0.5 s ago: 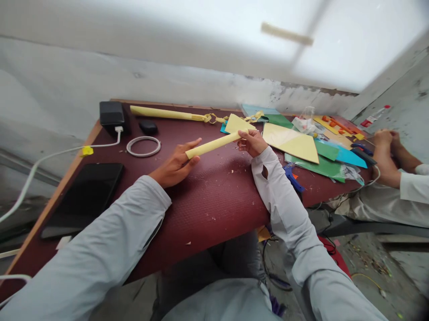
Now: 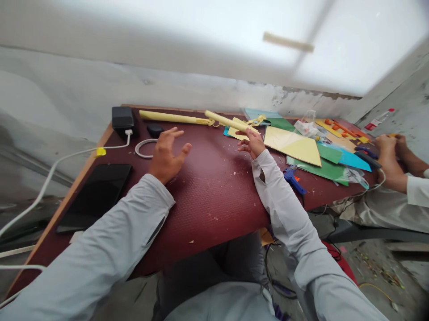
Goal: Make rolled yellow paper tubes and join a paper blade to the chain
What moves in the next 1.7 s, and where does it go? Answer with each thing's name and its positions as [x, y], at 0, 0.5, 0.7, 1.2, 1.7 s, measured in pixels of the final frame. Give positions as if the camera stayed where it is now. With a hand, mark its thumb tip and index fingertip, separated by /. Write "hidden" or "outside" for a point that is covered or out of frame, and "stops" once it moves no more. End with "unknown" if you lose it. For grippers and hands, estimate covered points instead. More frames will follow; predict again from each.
short rolled yellow paper tube: [230, 123] [207, 140] [196, 133] [196, 125] [196, 125]
left hand: [191, 146]/[186, 132] [208, 158]/[209, 147] [205, 147]/[203, 139] [207, 142]/[204, 138] [207, 181]/[198, 173]
right hand: [245, 127]/[240, 132] [232, 132]/[227, 138] [250, 122]/[245, 126] [268, 118]/[264, 120] [238, 135]/[239, 130]

